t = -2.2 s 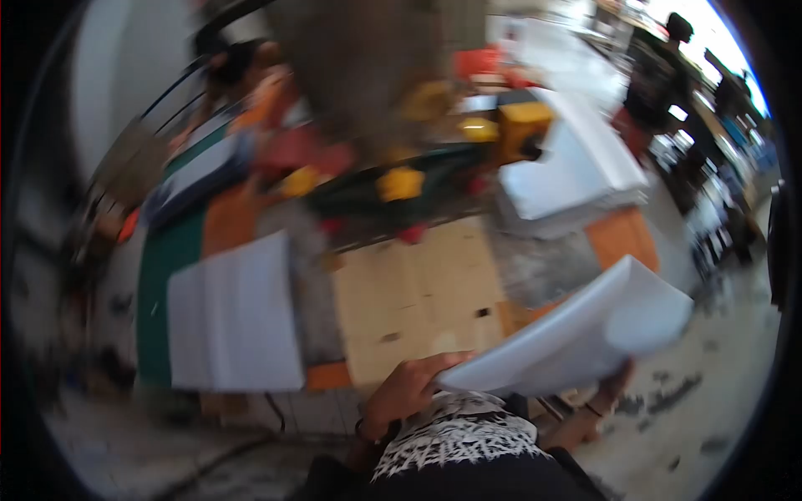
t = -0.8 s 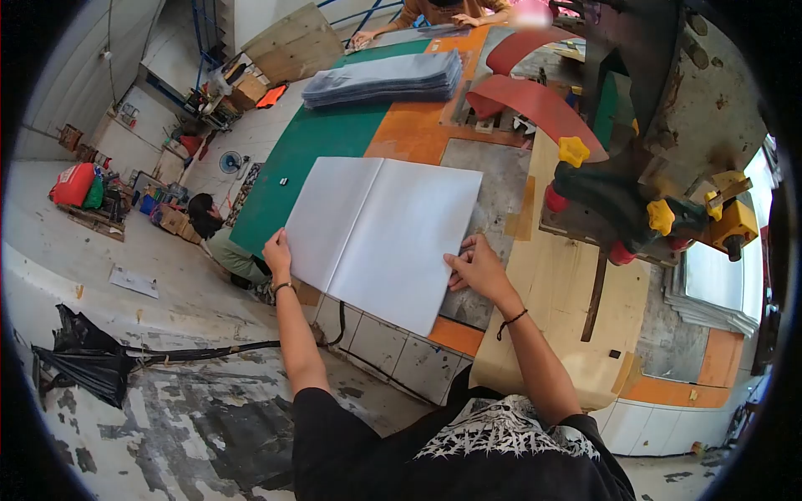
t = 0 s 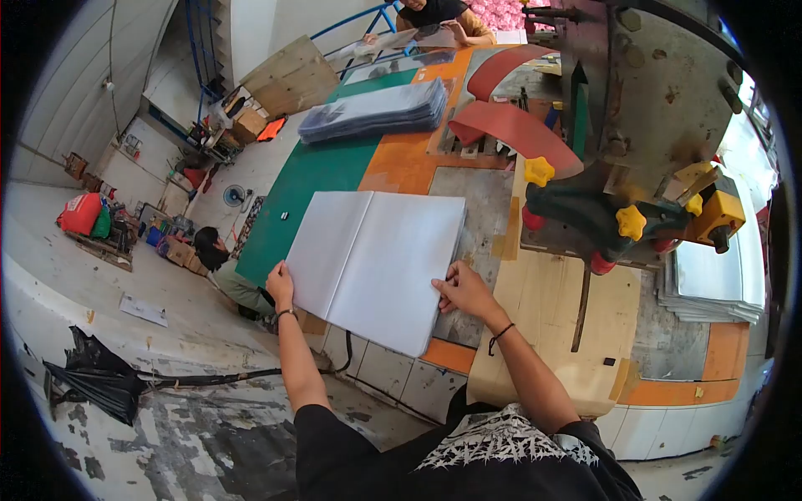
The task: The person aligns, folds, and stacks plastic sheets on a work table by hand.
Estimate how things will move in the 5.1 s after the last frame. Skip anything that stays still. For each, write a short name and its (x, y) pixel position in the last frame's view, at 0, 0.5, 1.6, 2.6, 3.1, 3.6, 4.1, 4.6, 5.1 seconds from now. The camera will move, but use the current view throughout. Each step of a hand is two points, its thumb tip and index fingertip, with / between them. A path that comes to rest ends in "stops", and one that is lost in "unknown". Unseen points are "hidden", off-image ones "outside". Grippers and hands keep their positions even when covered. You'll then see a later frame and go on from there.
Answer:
left hand: (283, 263)/(280, 261) (364, 326)/(347, 328) (385, 328)/(357, 323) (387, 330)/(356, 324) (387, 331)/(357, 324) (386, 330)/(356, 323) (385, 327)/(364, 313) (430, 330)/(421, 319) (429, 329)/(422, 319)
right hand: (433, 281)/(449, 280) (455, 247)/(463, 248) (434, 261)/(454, 233) (436, 258)/(453, 232) (436, 259)/(453, 233) (441, 259)/(454, 233) (441, 262)/(438, 241) (441, 260)/(435, 250) (439, 263)/(434, 252)

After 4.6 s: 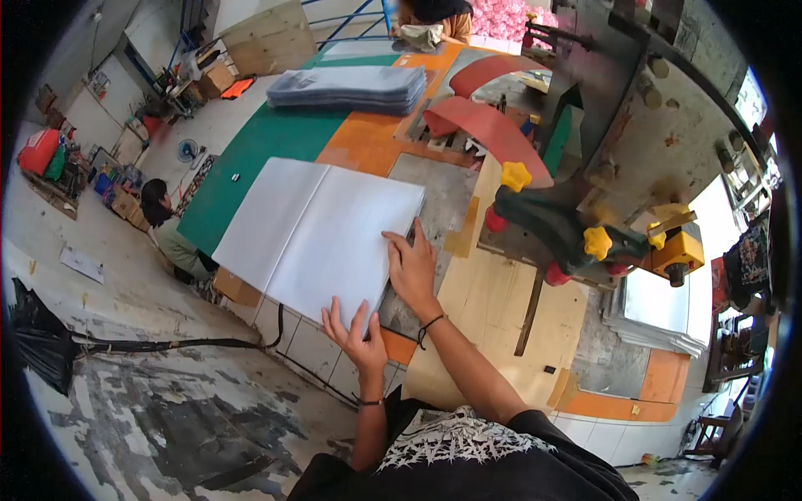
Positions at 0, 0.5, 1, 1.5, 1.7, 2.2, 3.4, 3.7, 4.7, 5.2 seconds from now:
translucent white plastic cover sheet: (668, 301) (668, 301) (668, 301) (668, 301) (680, 299) (651, 332) (609, 425) (595, 456) (355, 380) (307, 243)
left hand: (374, 316)/(365, 304) (372, 315)/(366, 304) (373, 316)/(365, 306) (372, 315)/(360, 304) (373, 315)/(353, 302) (532, 388)/(535, 384) (539, 432)/(565, 418) (540, 448)/(563, 459) (208, 292)/(196, 267) (241, 219)/(230, 221)
right hand: (394, 247)/(388, 235) (391, 250)/(388, 238) (362, 310)/(354, 298) (656, 328)/(654, 332) (623, 322)/(646, 300) (613, 387)/(611, 385) (623, 445)/(619, 440) (599, 440)/(598, 431) (546, 377)/(543, 369) (385, 272)/(389, 263)

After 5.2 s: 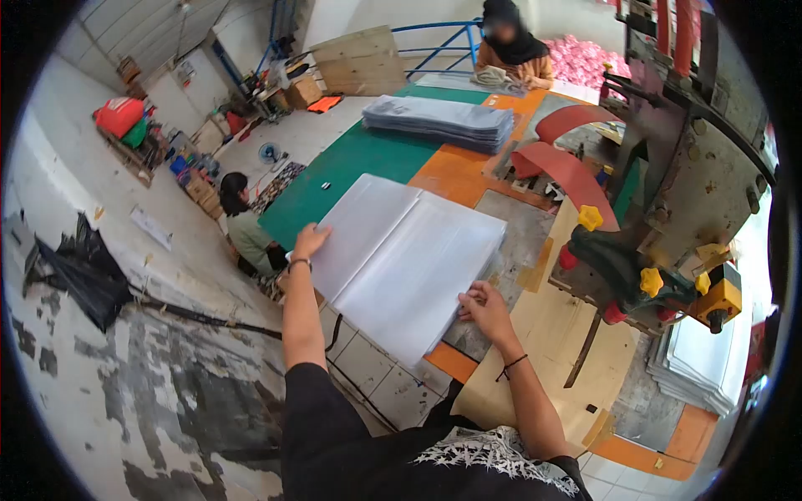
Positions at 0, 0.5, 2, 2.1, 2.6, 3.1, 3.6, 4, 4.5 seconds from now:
translucent white plastic cover sheet: (391, 257) (399, 251) (383, 249) (385, 247) (393, 243) (396, 239) (395, 239) (390, 246) (384, 251)
left hand: (327, 224)/(315, 224) (337, 219)/(319, 218) (490, 235)/(483, 215) (491, 235)/(483, 213) (508, 240)/(496, 221) (504, 240)/(498, 223) (504, 240)/(500, 226) (509, 241)/(498, 228) (511, 237)/(501, 225)
right hand: (462, 293)/(466, 287) (474, 279)/(480, 274) (471, 282)/(475, 279) (472, 281)/(476, 279) (463, 292)/(486, 272) (431, 316)/(468, 279) (417, 356)/(444, 300) (422, 356)/(442, 303) (409, 355)/(432, 313)

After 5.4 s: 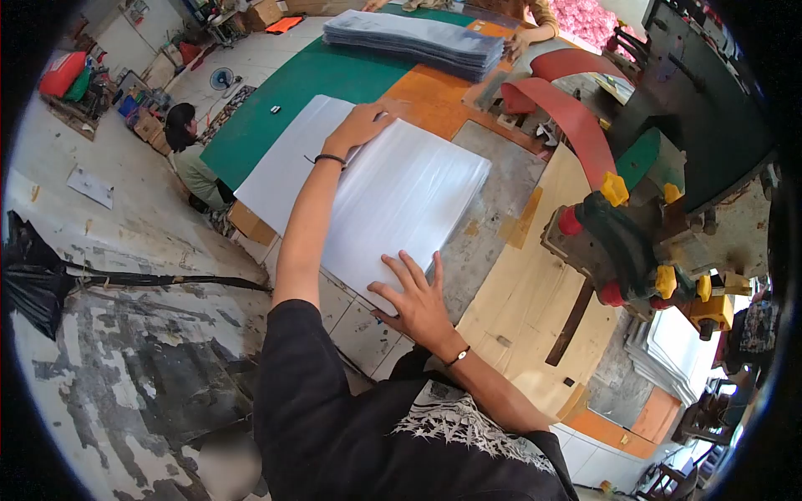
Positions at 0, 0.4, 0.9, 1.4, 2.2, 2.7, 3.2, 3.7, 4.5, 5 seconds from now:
translucent white plastic cover sheet: (361, 194) (359, 193) (359, 192) (353, 191) (348, 194) (347, 185) (347, 179) stops
translucent white plastic cover sheet: (683, 344) (683, 344) (683, 344) (683, 344) (683, 344) (683, 344) (683, 344) (700, 354) (632, 406) (635, 405)
left hand: (394, 117)/(390, 114) (394, 116)/(388, 114) (396, 116)/(391, 113) (400, 120)/(398, 112) (426, 176)/(436, 151) (385, 247)/(383, 227) (390, 250)/(391, 239) (544, 428)/(547, 425) (583, 383)/(577, 374) (581, 386)/(578, 382)
right hand: (378, 314)/(375, 289) (377, 319)/(378, 289) (374, 314)/(377, 297) (371, 318)/(380, 296) (371, 320)/(385, 285) (371, 314)/(381, 285) (644, 414)/(637, 404) (652, 357)/(676, 350) (550, 445)/(590, 416) (608, 425)/(630, 413)

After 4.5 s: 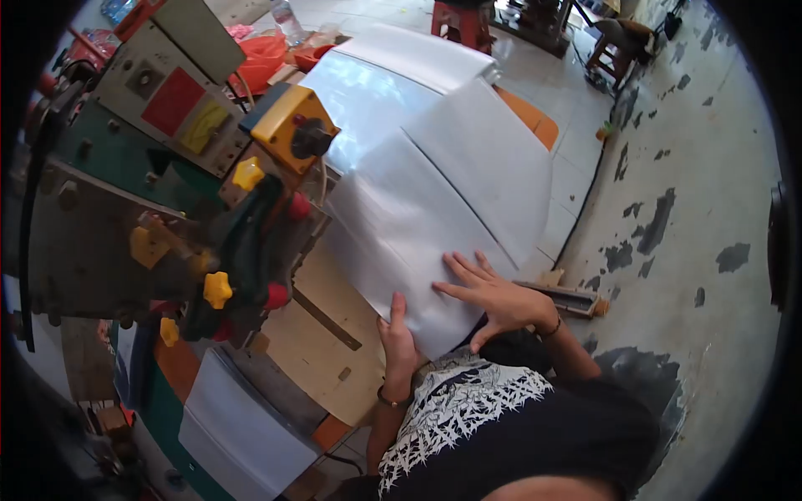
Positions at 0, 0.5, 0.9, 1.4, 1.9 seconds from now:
translucent white plastic cover sheet: (445, 213) (448, 205) (447, 210) (551, 264) (333, 356)
left hand: (396, 294)/(398, 285) (403, 291)/(407, 283) (406, 295)/(414, 290) (430, 381)/(454, 361) (285, 464)/(289, 452)
right hand: (467, 337)/(441, 283) (472, 238)/(463, 205) (513, 135)/(522, 127) (568, 240)/(562, 235) (466, 203)/(459, 189)

